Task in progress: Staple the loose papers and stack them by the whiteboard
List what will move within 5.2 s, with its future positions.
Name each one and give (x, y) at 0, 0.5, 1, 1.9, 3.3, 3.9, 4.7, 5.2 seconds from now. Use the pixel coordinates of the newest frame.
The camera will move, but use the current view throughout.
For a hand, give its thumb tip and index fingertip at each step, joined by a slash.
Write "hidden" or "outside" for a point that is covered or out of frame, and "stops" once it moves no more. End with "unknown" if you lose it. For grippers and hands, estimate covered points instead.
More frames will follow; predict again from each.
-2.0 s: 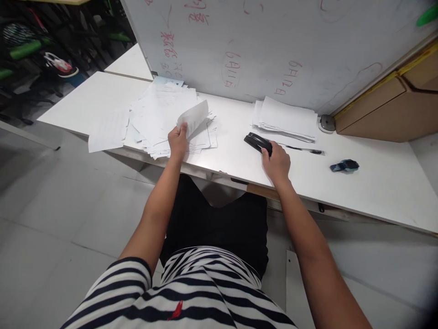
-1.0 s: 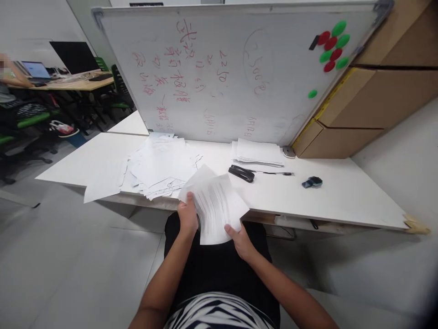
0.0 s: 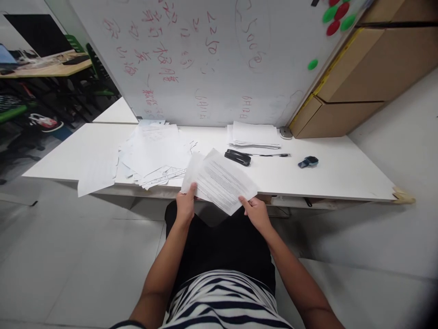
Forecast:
black stapler: (237, 157) (237, 157) (237, 157) (237, 157) (237, 163) (224, 171) stops
set of printed white sheets: (219, 182) (225, 194) (233, 174) (247, 182) (267, 186) (254, 191) stops
left hand: (195, 183)/(194, 184) (209, 201)/(208, 196) (212, 185)/(211, 178) (225, 179)/(228, 176) (235, 167)/(235, 161) (221, 167)/(221, 170) (233, 161)/(230, 157) (230, 161)/(231, 158)
right hand: (240, 197)/(246, 212) (242, 199)/(237, 196) (258, 185)/(256, 182) (254, 196)/(254, 194) (281, 196)/(278, 199) (269, 198)/(267, 197) (268, 197)/(265, 198) (275, 192)/(273, 198)

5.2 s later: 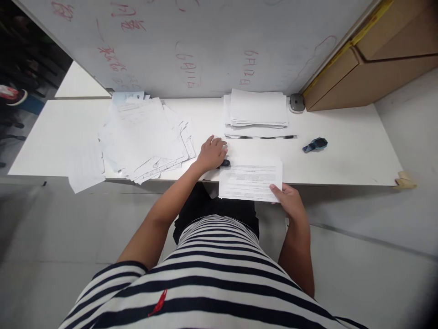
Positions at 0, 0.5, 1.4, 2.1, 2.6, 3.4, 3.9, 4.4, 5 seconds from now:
set of printed white sheets: (250, 180) (249, 181) (280, 168) (266, 160) (262, 103) (257, 108) stops
left hand: (225, 150)/(227, 144) (225, 147)/(226, 146) (221, 166)/(218, 159) (222, 166)/(218, 160) (224, 168)/(217, 162) (221, 168)/(218, 160) (221, 167)/(218, 159) (216, 165)/(215, 153) (166, 144)/(160, 136)
right hand: (271, 185)/(268, 187) (270, 186)/(267, 185) (299, 187)/(301, 181) (280, 177)/(283, 171) (281, 103)/(285, 103) (260, 154)/(262, 146) stops

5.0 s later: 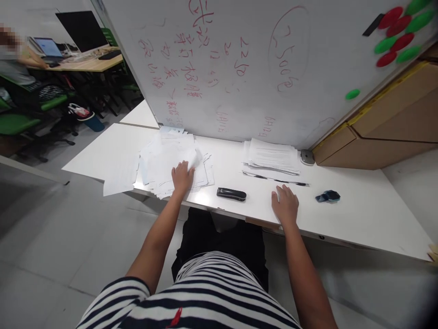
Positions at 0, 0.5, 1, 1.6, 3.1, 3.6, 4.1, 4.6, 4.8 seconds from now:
set of printed white sheets: (179, 159) (174, 152) (179, 153) (176, 156) (174, 155) (174, 151) (196, 174) (229, 210) (229, 210)
left hand: (193, 169)/(189, 161) (179, 168)/(176, 159) (190, 167)/(176, 159) (187, 166)/(177, 160) (188, 163)/(170, 157) (177, 161)/(170, 159) (182, 191)/(184, 177) (210, 223)/(215, 210) (202, 228)/(209, 206)
right hand: (275, 193)/(276, 187) (275, 193)/(276, 187) (274, 193)/(276, 187) (275, 192)/(277, 187) (271, 189)/(280, 182) (272, 189)/(280, 182) (258, 212)/(258, 191) (246, 234)/(239, 222) (244, 228)/(241, 221)

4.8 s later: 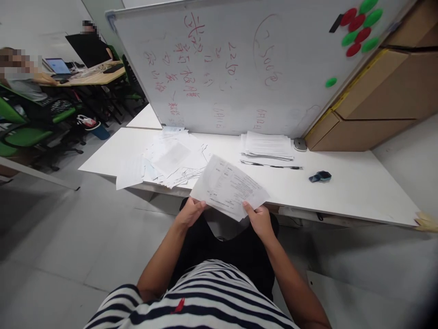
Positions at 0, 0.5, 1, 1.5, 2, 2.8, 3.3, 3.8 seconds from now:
set of printed white sheets: (229, 188) (229, 179) (234, 183) (265, 195) (268, 203) (257, 206) stops
left hand: (206, 201)/(211, 186) (216, 187)/(216, 181) (220, 189)/(219, 188) (225, 188)/(223, 176) (235, 183)/(233, 175) (235, 185)/(232, 178) (236, 185)/(234, 171) (245, 170)/(243, 164)
right hand: (243, 203)/(241, 200) (245, 189)/(243, 186) (248, 192)/(246, 192) (277, 213)/(273, 212) (282, 219)/(282, 212) (272, 218)/(272, 211) stops

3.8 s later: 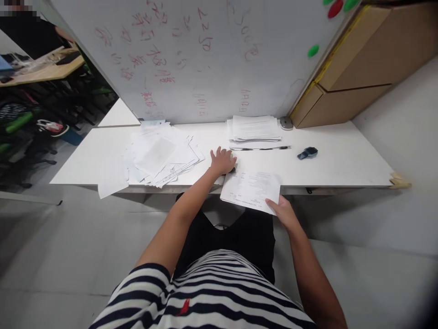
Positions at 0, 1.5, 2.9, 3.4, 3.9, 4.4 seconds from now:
black stapler: (229, 165) (223, 168) stops
set of printed white sheets: (251, 189) (253, 191) (258, 168) (254, 127) stops
left hand: (237, 157)/(233, 152) (224, 171)/(221, 163) (222, 171)/(220, 164) (224, 170)/(220, 164) (225, 172)/(221, 165) (210, 156)/(212, 154)
right hand: (267, 199)/(266, 193) (269, 201)/(269, 194) (270, 177)/(271, 169) (268, 125)/(283, 111) (247, 161)/(252, 152) (246, 162)/(248, 155)

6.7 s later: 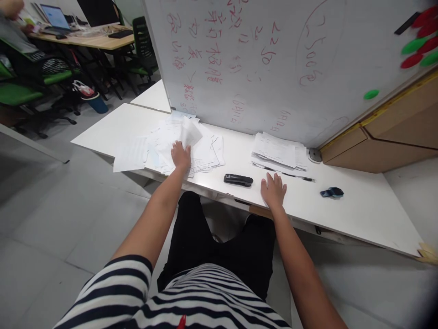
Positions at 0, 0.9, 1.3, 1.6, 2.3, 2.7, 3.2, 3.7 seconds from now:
white sheets with gray printed block: (188, 135) (177, 143) (181, 139) (181, 139) (180, 140) (182, 138) (179, 137) (222, 172)
left hand: (188, 146)/(181, 142) (196, 151)/(191, 147) (197, 153)/(195, 150) (198, 153)/(196, 149) (200, 149)/(196, 147) (199, 150)/(198, 148) (196, 145)/(195, 145) (200, 184)/(200, 188)
right hand: (264, 180)/(268, 174) (264, 180)/(268, 174) (265, 180)/(268, 174) (264, 180)/(268, 174) (264, 179)/(268, 173) (264, 180)/(268, 173) (265, 179)/(268, 173) (263, 200)/(261, 190)

